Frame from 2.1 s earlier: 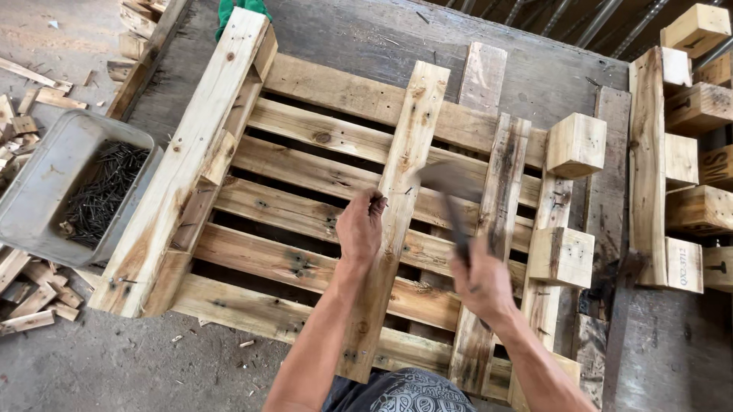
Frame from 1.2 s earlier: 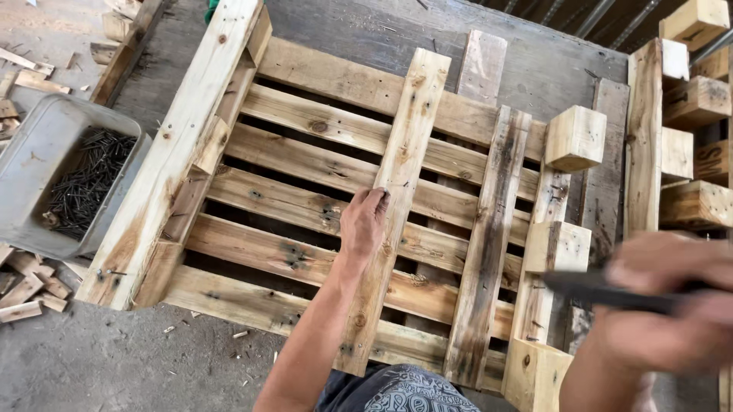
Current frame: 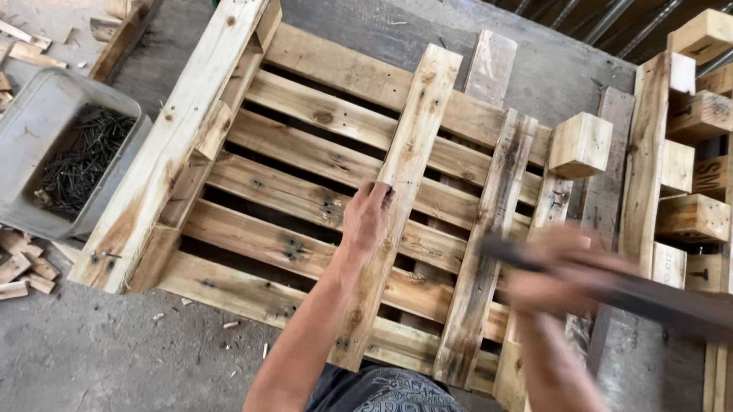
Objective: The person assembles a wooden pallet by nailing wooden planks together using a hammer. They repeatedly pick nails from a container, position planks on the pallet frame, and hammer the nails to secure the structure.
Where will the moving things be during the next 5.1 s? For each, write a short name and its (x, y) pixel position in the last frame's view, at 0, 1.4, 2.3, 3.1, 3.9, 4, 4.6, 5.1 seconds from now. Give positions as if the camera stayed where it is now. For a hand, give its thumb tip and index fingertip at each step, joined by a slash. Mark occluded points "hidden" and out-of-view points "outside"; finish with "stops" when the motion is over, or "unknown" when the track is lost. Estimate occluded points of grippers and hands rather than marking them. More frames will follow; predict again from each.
rusty claw hammer: (641, 295) (492, 175) (426, 218) (615, 176) (673, 319) (447, 220) (428, 217) (488, 209)
handful of nails: (387, 195) hidden (336, 225) (320, 248) (309, 252) (312, 249) (312, 242) hidden
left hand: (390, 195)/(389, 188) (397, 197)/(378, 166) (353, 231)/(342, 215) (312, 234)/(317, 227) (303, 237)/(309, 230) (301, 237)/(307, 228) (310, 244)/(312, 222) (347, 239)/(342, 234)
right hand: (499, 237)/(510, 218) (493, 258)/(495, 259) (438, 268)/(448, 252) (546, 255)/(541, 252) (572, 260)/(553, 252) (457, 249)/(462, 244) (445, 254)/(450, 247) (453, 253)/(459, 253)

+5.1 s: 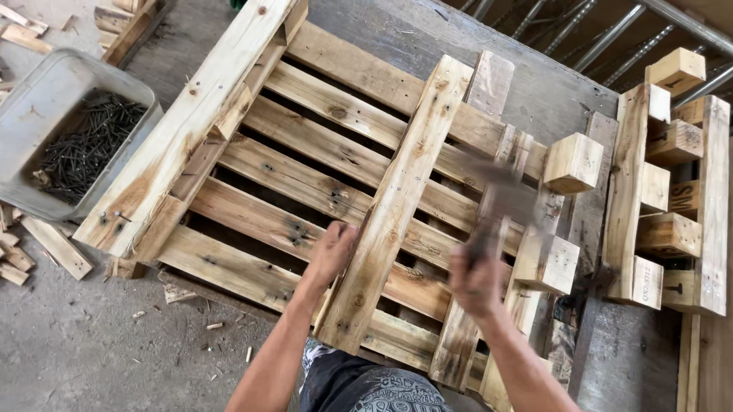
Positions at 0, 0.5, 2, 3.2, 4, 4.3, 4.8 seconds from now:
rusty claw hammer: (493, 208) (529, 331) (582, 360) outside (586, 411) (590, 411) outside
dark-stained weathered plank: (487, 235) (487, 235) (487, 235) (563, 260) (566, 274) (563, 281) (565, 274)
left hand: (352, 233)/(345, 229) (353, 242)/(338, 233) (421, 245)/(398, 245) (572, 291)/(547, 258) (557, 292)/(539, 262) (561, 290)/(543, 261) (560, 293)/(551, 264)
right hand: (457, 248)/(462, 250) (501, 359)/(509, 363) (547, 376)/(562, 376) outside outside outside outside

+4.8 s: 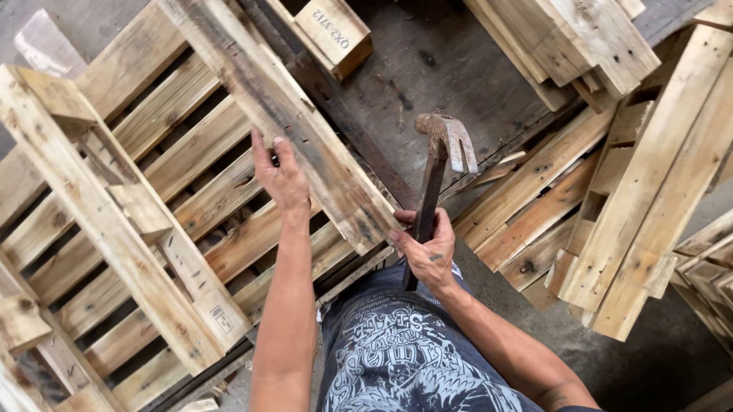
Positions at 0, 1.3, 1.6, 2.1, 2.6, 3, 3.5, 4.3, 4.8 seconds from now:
rusty claw hammer: (433, 181) (442, 191) (442, 191) (440, 189) (448, 180) (454, 172) (460, 166) (470, 175) (489, 209)
dark-stained weathered plank: (275, 109) (262, 92) (263, 93) (260, 95) (283, 111) (282, 122) (263, 111) (275, 115) (275, 115)
handful of nails: (275, 158) (268, 162) (267, 162) (278, 197) (288, 232) (327, 220) (372, 195) (372, 192) (370, 201)
left hand: (283, 136)/(257, 119) (278, 142)/(252, 128) (278, 143)/(253, 128) (261, 156)/(246, 145) (280, 222)/(285, 213) (331, 209)/(334, 202) (383, 191)/(384, 181) (380, 187)/(385, 181) (385, 196)/(386, 192)
right hand: (392, 232)/(412, 217) (387, 237)/(411, 221) (385, 237)/(410, 222) (387, 237)/(409, 223) (394, 229)/(417, 218) (403, 218)/(426, 199) (411, 207)/(433, 190) (435, 223)/(451, 215) (487, 262)/(490, 249)

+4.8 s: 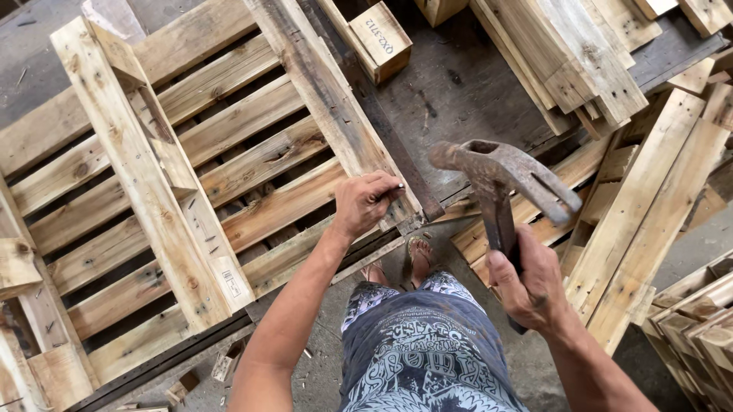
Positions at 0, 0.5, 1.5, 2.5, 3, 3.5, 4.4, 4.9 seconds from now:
rusty claw hammer: (495, 206) (511, 206) (483, 234) (481, 231) (479, 230) (482, 217) (644, 179) (521, 183)
dark-stained weathered plank: (326, 92) (326, 92) (332, 95) (336, 109) stops
left hand: (400, 190)/(402, 186) (403, 193)/(404, 189) (349, 155)/(346, 151) (354, 156)/(347, 148) (362, 158)/(348, 148) (363, 157)/(353, 146) (368, 150)/(343, 144) (368, 153)/(344, 143)
right hand: (490, 252)/(492, 244) (490, 249)/(500, 236) (477, 271)/(477, 253) (480, 270)/(481, 254) (478, 269)/(479, 256) (483, 262)/(485, 247) (530, 230)/(534, 211) (514, 230)/(516, 218)

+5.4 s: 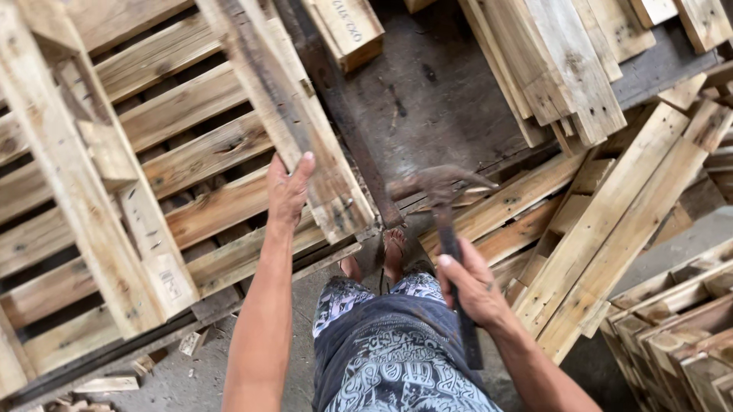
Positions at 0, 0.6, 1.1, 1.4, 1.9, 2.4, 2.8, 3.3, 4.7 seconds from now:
rusty claw hammer: (446, 229) (426, 236) (421, 235) (427, 236) (429, 238) (446, 228) (435, 217) (433, 228) (419, 239)
dark-stained weathered plank: (275, 101) (268, 101) (267, 69) (270, 82) (280, 102) (265, 91) (274, 101) (279, 103) (276, 98)
left hand: (312, 158)/(305, 139) (305, 164)/(297, 147) (308, 157)/(306, 143) (310, 158)/(307, 142) (308, 159)/(301, 144) (299, 163)/(291, 148) (301, 164)/(296, 150) (302, 152)/(302, 143) (291, 147)/(301, 152)
right hand: (440, 259)/(436, 257) (428, 267)/(421, 267) (423, 267)/(416, 268) (427, 265)/(420, 266) (424, 268)/(419, 266) (441, 256)/(435, 255) (426, 246)/(426, 247) (430, 254)/(423, 255) (410, 267)/(409, 264)

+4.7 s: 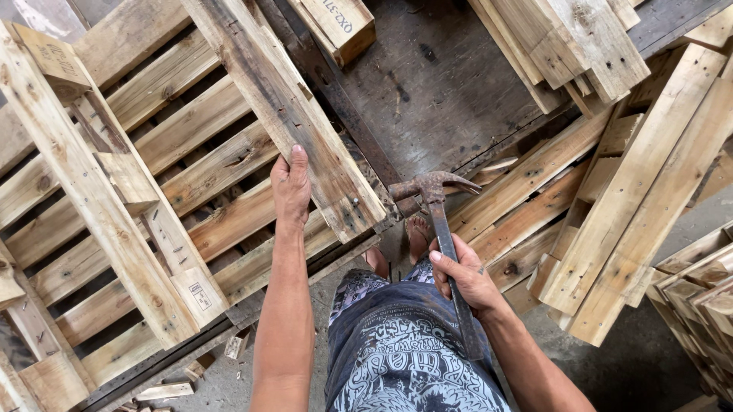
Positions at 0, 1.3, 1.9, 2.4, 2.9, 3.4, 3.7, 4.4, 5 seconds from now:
rusty claw hammer: (440, 223) (433, 226) (445, 220) (456, 206) (465, 208) (482, 179) (425, 192) (476, 158) (621, 81)
dark-stained weathered plank: (278, 101) (275, 101) (284, 105) (281, 101) (284, 102) (291, 93) (297, 97) (293, 86) (304, 86)
left hand: (299, 148)/(310, 151) (298, 148)/(311, 152) (304, 147)/(315, 150) (307, 143)/(317, 142) (306, 143)/(310, 140) (309, 131)/(314, 134) (310, 128)/(320, 134) (310, 126)/(320, 131) (318, 124)/(312, 132)
right hand: (433, 253)/(432, 250) (425, 258)/(427, 253) (442, 266)/(452, 257) (452, 258)/(466, 246) (463, 262)/(474, 252) (484, 236)/(490, 219) (453, 231)/(466, 222) (484, 207)/(492, 202) (577, 210)/(572, 201)

